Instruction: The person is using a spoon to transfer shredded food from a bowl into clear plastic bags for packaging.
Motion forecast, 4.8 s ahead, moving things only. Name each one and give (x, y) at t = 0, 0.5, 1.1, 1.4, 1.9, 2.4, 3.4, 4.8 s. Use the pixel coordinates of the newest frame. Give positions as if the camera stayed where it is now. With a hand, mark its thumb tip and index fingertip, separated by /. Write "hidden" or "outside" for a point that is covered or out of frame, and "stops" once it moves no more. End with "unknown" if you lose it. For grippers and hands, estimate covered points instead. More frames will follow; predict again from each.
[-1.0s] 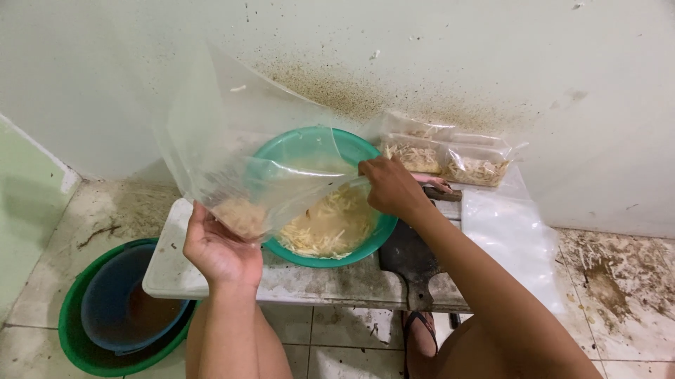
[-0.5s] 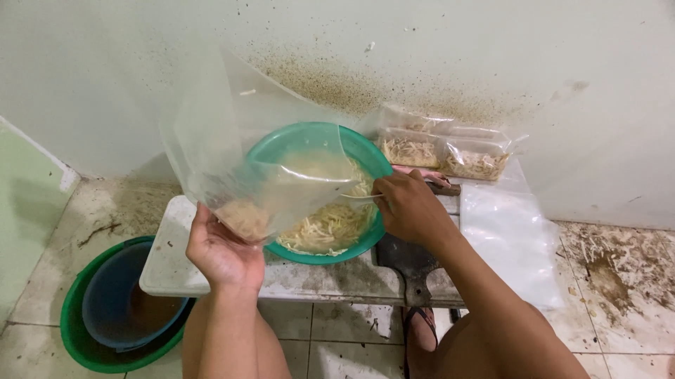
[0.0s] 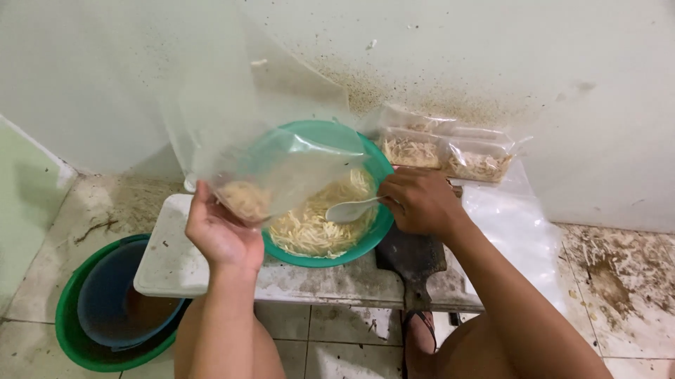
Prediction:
clear plastic bag partly filled with shredded food: (256, 135) (220, 139) (240, 159) (240, 160) (247, 159) stops
white plastic spoon: (354, 207) (358, 159) (361, 193) (354, 199) (371, 188) (369, 201) (361, 186) (356, 212)
left hand: (197, 181)/(215, 162) (170, 199)/(186, 172) (185, 210)/(202, 185) (186, 209)/(204, 184) (190, 209)/(210, 184) stops
right hand: (379, 200)/(388, 201) (389, 157)/(390, 165) (377, 189)/(383, 194) (372, 193)/(375, 196) (388, 183)/(394, 184) (381, 193)/(387, 196) (380, 187)/(386, 190) (373, 205)/(376, 200)

